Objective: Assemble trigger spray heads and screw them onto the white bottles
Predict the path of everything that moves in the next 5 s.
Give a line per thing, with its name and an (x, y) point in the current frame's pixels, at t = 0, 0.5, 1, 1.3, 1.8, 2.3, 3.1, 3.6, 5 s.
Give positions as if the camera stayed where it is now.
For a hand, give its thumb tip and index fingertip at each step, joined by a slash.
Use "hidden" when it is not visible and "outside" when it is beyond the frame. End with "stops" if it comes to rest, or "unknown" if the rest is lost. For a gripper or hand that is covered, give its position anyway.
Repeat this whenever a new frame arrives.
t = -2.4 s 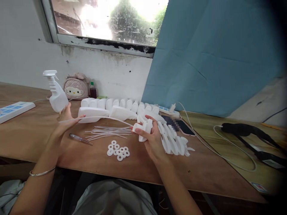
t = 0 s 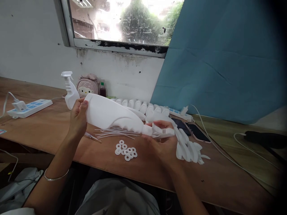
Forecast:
white trigger spray head with dip tube: (162, 131) (160, 129) (157, 131) (158, 128) (156, 129) (157, 129) (145, 141) (143, 141) (75, 77)
white plastic bottle: (112, 115) (112, 114) (112, 113) (111, 113) (109, 113) (114, 115) (101, 137) (101, 136) (80, 100)
left hand: (86, 100)/(89, 100) (84, 101)/(88, 101) (85, 101)/(88, 101) (83, 100)/(86, 100) (82, 101)/(84, 104) (89, 102)/(91, 105) (127, 135)/(139, 125) (122, 136)/(129, 127) (83, 105)/(75, 100)
right hand: (145, 134)/(155, 124) (147, 133)/(156, 122) (149, 127)/(151, 122) (144, 132)/(151, 121) (147, 127)/(146, 124) (149, 125)/(147, 124) (144, 129)/(147, 143) (141, 131)/(143, 144) (139, 133)/(137, 131)

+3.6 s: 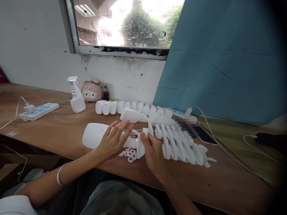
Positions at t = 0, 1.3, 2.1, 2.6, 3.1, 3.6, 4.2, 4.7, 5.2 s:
white trigger spray head with dip tube: (143, 141) (80, 82) (83, 83) stops
white plastic bottle: (104, 137) (84, 103) (87, 105) stops
white trigger spray head: hidden (151, 128) (151, 130) (149, 135) (138, 153) (132, 160) (133, 162) (132, 164) (131, 164)
left hand: (124, 138)/(132, 128) (87, 108)/(79, 103) (123, 149)/(125, 146) (122, 155)/(121, 153) (120, 152)/(119, 155) (119, 145)/(118, 148) (125, 161)/(130, 160) (126, 165)/(127, 163) (125, 165)/(126, 162)
right hand: (143, 133)/(145, 146) (141, 135)/(139, 132) (148, 137)/(148, 133) (155, 140)/(151, 133) (141, 157)/(140, 148) (136, 164)/(131, 155) (134, 165)/(130, 157) (129, 169)/(128, 163) (128, 168)/(127, 164)

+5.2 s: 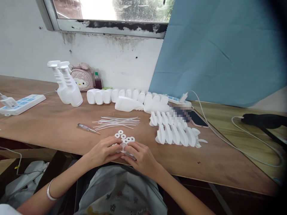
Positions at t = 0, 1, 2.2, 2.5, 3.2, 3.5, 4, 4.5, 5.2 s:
white trigger spray head: (127, 152) (124, 151) (124, 151) (123, 151) (124, 151) (125, 152) (132, 145) (136, 143) (157, 130)
white plastic bottle: (91, 96) (91, 96) (91, 96) (91, 96) (91, 96) (91, 96) (91, 96) (90, 97) (48, 105)
thin translucent dip tube: hidden (117, 123) (113, 111) (112, 112) (112, 113) (110, 119) (125, 119) (110, 111) (124, 108)
left hand: (121, 153)/(122, 151) (104, 126)/(103, 126) (125, 137)/(124, 136) (123, 137)/(123, 137) (127, 142)/(122, 142) (126, 143)/(124, 144) (126, 140)/(126, 131) (93, 95)/(90, 92) (10, 108)/(7, 102)
right hand: (124, 156)/(123, 152) (125, 156)/(126, 146) (124, 156)/(124, 145) (124, 157)/(123, 145) (124, 157)/(124, 147) (124, 157)/(124, 149) (131, 149)/(136, 140) (133, 145)/(136, 139) (155, 131)/(163, 127)

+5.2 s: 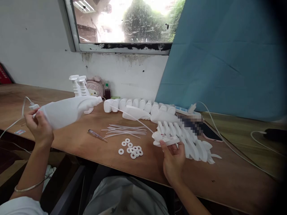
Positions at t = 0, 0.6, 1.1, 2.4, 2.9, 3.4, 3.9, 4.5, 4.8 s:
white trigger spray head: (165, 140) (162, 140) (162, 147) (160, 149) (162, 149) (159, 147) (161, 148) (159, 149) (156, 155)
white plastic bottle: (67, 112) (86, 122) (115, 134) (118, 137) (119, 137) (119, 138) (119, 138) (113, 140) (113, 139)
thin translucent dip tube: (132, 117) (132, 127) hidden hidden hidden hidden hidden hidden hidden
left hand: (41, 113)/(39, 108) (62, 112)/(64, 109) (95, 118)/(97, 114) (92, 127)/(93, 121) (90, 126)/(92, 118) unknown
right hand: (162, 141)/(170, 137) (159, 142)/(168, 138) (149, 154)/(158, 144) (150, 146)/(150, 143) (148, 154)/(153, 141) (150, 145)/(151, 142) (149, 147)/(153, 142) (150, 147)/(152, 143) (157, 150)/(151, 146)

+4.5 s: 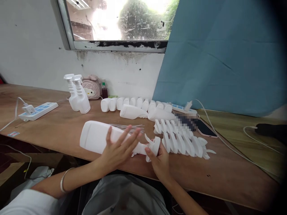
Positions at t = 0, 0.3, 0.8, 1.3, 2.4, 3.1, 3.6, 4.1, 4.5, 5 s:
white trigger spray head: (153, 147) (150, 153) (150, 144) (78, 82) (82, 80) stops
white plastic bottle: (108, 139) (108, 138) (109, 128) (84, 107) (89, 103) stops
white trigger spray head: (166, 143) (166, 143) (166, 143) (166, 143) (164, 140) (141, 145) (136, 148) (131, 152) (128, 158) (127, 158)
white ring washer: (119, 150) (119, 150) (119, 150) (119, 150) (119, 150) (120, 149) (130, 150) hidden hidden hidden
left hand: (135, 149)/(142, 136) (133, 143)/(140, 142) (108, 134)/(112, 125) (89, 108)/(82, 104) (99, 106)/(97, 103) (122, 152)/(122, 148) (134, 153)/(139, 145) (128, 156)/(129, 154) (129, 164)/(127, 160) (127, 163)/(126, 162)
right hand: (147, 146)/(149, 141) (153, 148)/(148, 144) (162, 143)/(154, 135) (145, 146)/(145, 141) (163, 143)/(161, 137) (144, 144)/(142, 137) (140, 148)/(136, 143) (140, 152)/(139, 142) (129, 167)/(129, 160) (128, 165)/(127, 162)

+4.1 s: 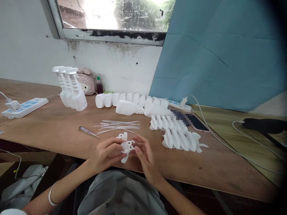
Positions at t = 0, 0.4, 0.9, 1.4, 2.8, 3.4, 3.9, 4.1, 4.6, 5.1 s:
white trigger spray head: (127, 150) (124, 155) stops
thin translucent dip tube: hidden hidden hidden hidden (120, 127) (107, 113) (111, 113) (107, 114) (108, 115) (88, 132)
left hand: (124, 153)/(124, 151) (124, 161)/(122, 157) (123, 160)/(122, 160) (124, 159)/(122, 156) (110, 122)/(110, 125) (120, 131)/(121, 129) (122, 132)/(123, 131) (121, 132)/(121, 130) (121, 133)/(122, 132) (127, 147)/(128, 145)
right hand: (136, 148)/(135, 139) (125, 164)/(125, 157) (123, 162)/(123, 159) (124, 160)/(127, 149) (119, 169)/(124, 148) (120, 169)/(123, 146) stops

